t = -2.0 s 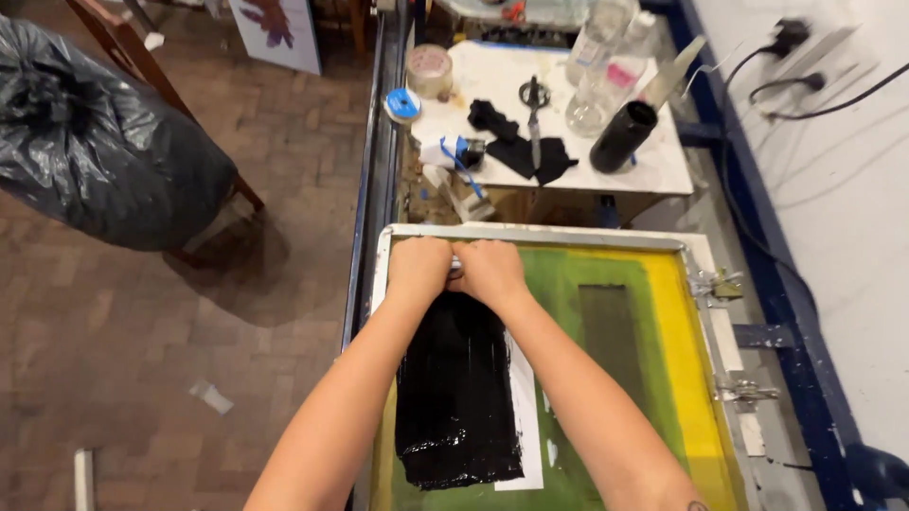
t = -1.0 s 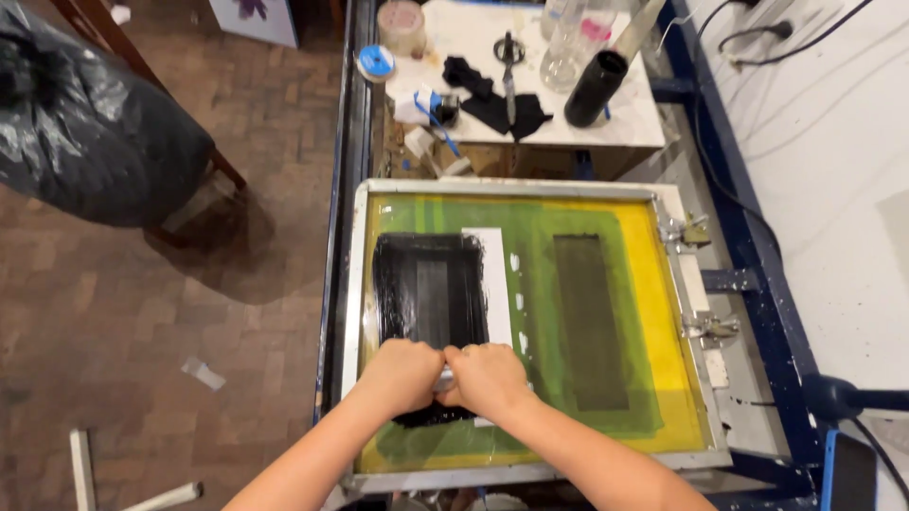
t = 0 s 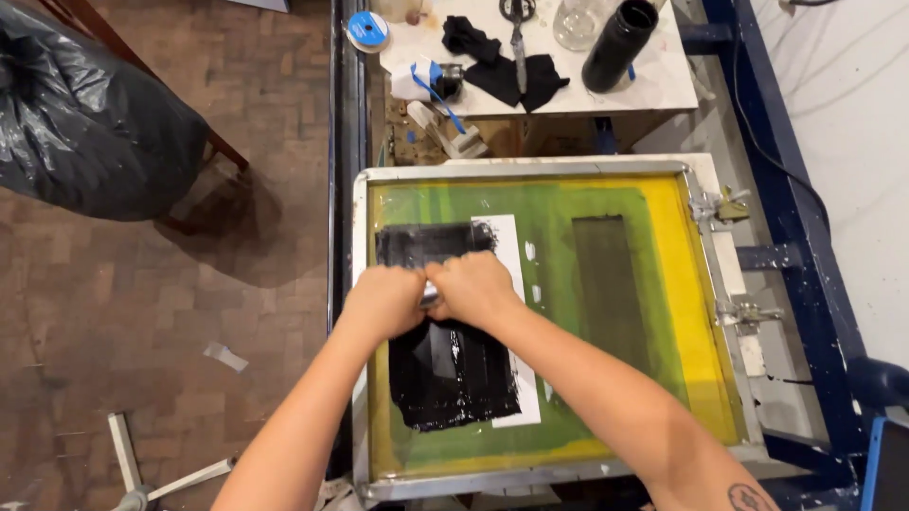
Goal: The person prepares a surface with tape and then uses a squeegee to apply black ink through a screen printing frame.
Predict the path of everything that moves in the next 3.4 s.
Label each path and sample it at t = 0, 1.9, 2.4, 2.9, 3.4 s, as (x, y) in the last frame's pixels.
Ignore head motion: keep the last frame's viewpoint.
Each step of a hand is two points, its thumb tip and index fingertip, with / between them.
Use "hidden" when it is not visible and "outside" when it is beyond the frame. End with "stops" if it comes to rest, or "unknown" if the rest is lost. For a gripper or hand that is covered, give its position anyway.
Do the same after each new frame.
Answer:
metal squeegee: (429, 294) (447, 341) (485, 426) (550, 344) (730, 442)
screen printing frame with yellow-green mesh: (547, 324) (539, 305) stops
left hand: (416, 312)/(414, 295) (390, 507)/(408, 476) (395, 499)/(407, 466) (397, 495)/(408, 464) outside/(413, 485)
right hand: (432, 311)/(441, 280) (459, 352)/(483, 334) (504, 410)/(510, 407) (559, 354)/(543, 340) (748, 436)/(714, 443)

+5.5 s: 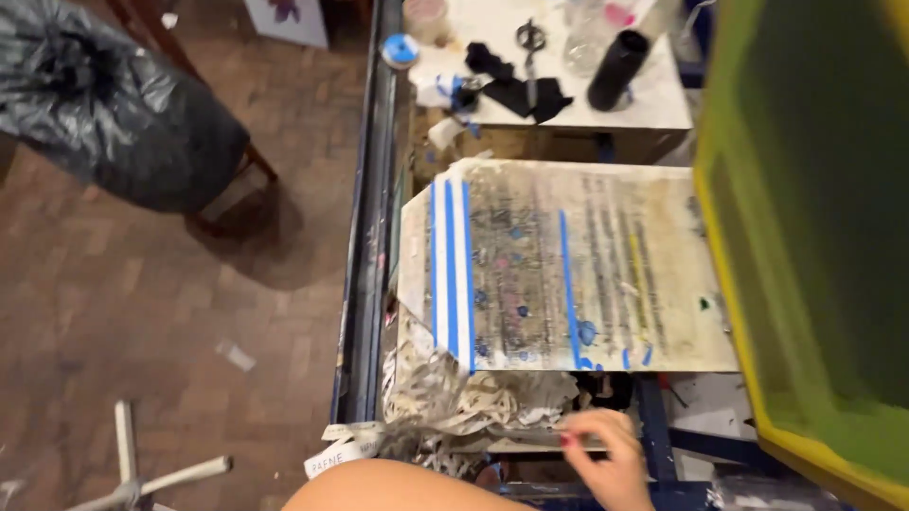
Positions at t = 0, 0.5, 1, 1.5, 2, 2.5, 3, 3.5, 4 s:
white ribbon strip: (460, 270) (460, 270) (458, 278) (461, 278) (473, 269) (448, 288) (447, 296) stops
right hand: (568, 435)/(571, 436) (468, 419)/(481, 377) (472, 393)/(461, 397) (475, 386)/(466, 384) (537, 413)/(534, 419) (463, 336)/(463, 331) (458, 343)/(467, 340) stops

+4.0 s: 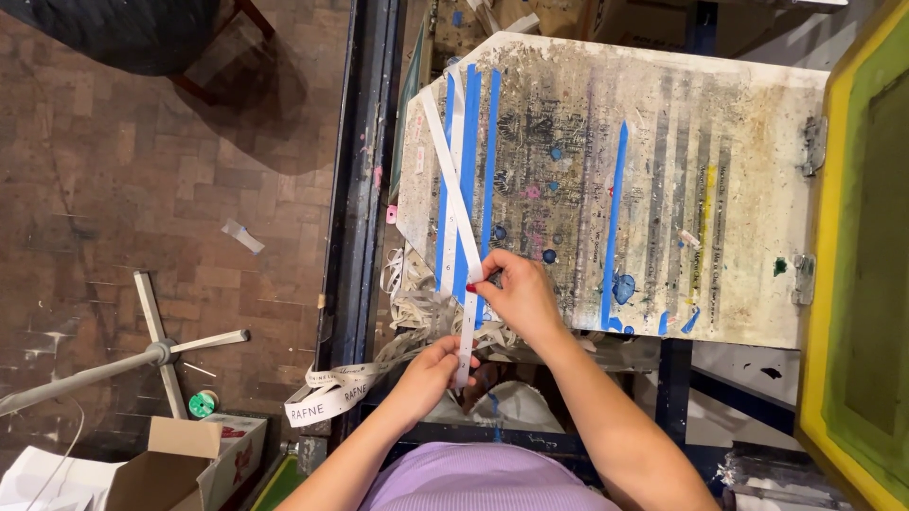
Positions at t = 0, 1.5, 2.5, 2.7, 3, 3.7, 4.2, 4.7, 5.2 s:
white ribbon strip: (464, 230) (483, 182) (484, 199) (484, 201) (485, 188) (481, 177) stops
white ribbon strip: (449, 250) (449, 250) (449, 250) (449, 250) (459, 186) (454, 154) (462, 215) (450, 239) (448, 243)
left hand: (454, 357)/(475, 346) (496, 75)/outside (494, 172)/(498, 68) (496, 164)/(498, 66) (476, 68)/(432, 40) (429, 3)/outside (432, 319)/(464, 329) (426, 331)/(448, 334) (429, 338)/(447, 340)
right hand: (473, 285)/(485, 285) (477, 292)/(494, 237) (481, 290)/(474, 237) (479, 301)/(475, 257) (477, 326)/(478, 301) (451, 134)/(447, 136) (462, 247)/(463, 237) (453, 283)/(456, 267) (452, 289)/(456, 277)

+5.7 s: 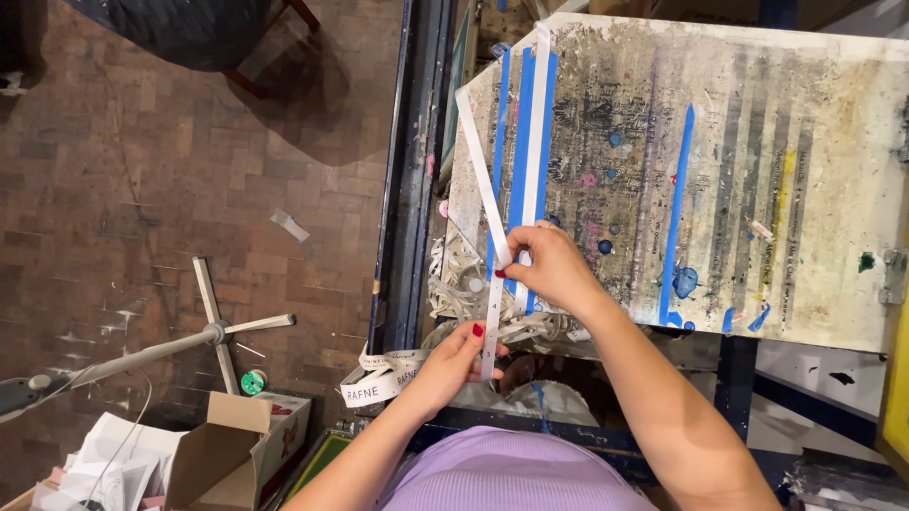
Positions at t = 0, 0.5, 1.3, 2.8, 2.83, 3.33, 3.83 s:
white ribbon strip: (497, 230) (496, 227) (488, 201) (513, 151) (514, 151) (514, 152) (514, 165)
left hand: (478, 325)/(495, 328) (478, 325)/(494, 328) (484, 241)/(492, 231) (534, 53)/outside (534, 52)/outside (534, 53)/(519, 6) (530, 108)/(528, 58)
right hand: (505, 277)/(509, 264) (505, 276)/(509, 263) (506, 273)/(509, 260) (509, 270)/(518, 204) (509, 270)/(519, 204) (507, 272)/(499, 213) (509, 275)/(507, 212)

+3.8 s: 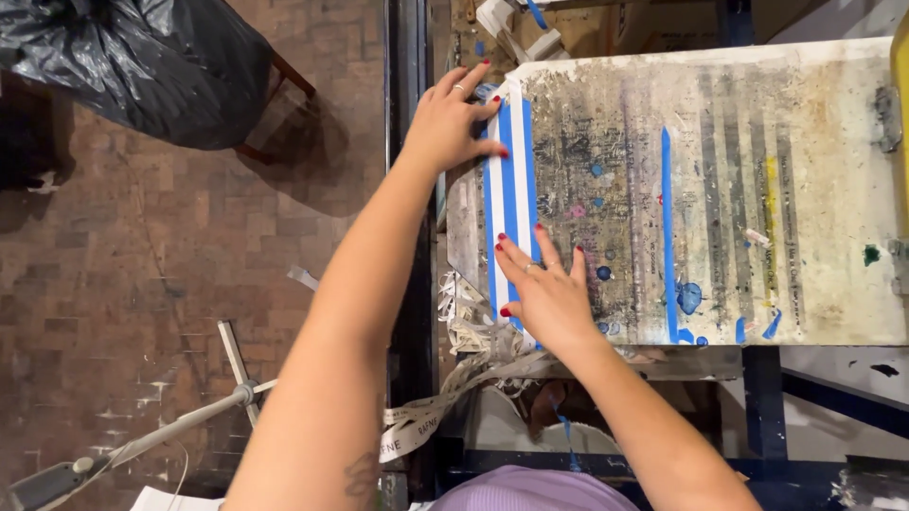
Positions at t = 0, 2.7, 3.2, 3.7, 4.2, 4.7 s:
metal squeegee: (878, 483) outside (756, 296) (515, 130) (524, 214) (524, 335)
screen printing frame with yellow-green mesh: (902, 71) (902, 71) (670, 381) (633, 262) stops
right hand: (507, 312)/(497, 251) outside (746, 327)/(766, 297) (504, 158)/(518, 119) (517, 240)/(531, 201) (519, 366)/(533, 328)

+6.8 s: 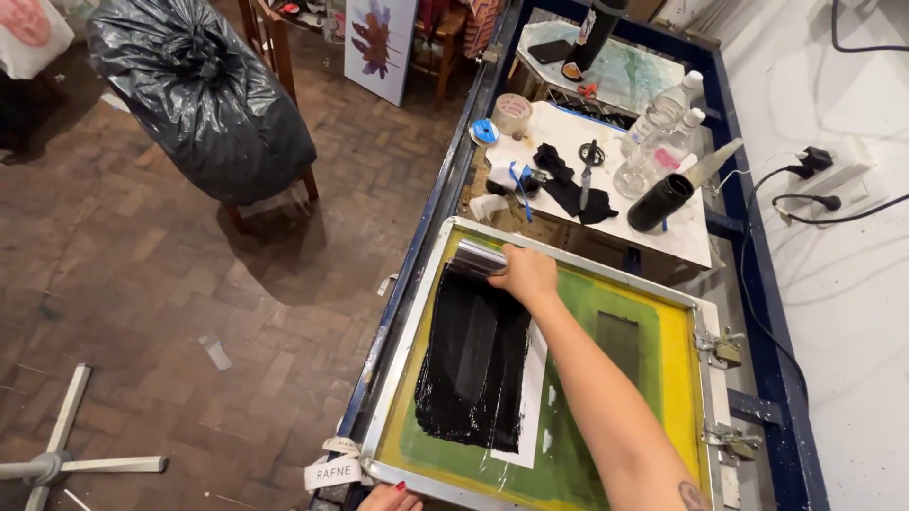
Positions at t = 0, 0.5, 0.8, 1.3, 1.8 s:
metal squeegee: (486, 261) (491, 263) (498, 248) (471, 349) (488, 407)
right hand: (491, 282)/(508, 263) (500, 283)/(516, 265) (499, 266)/(518, 245) (477, 364)/(502, 354) (525, 395)/(517, 401)

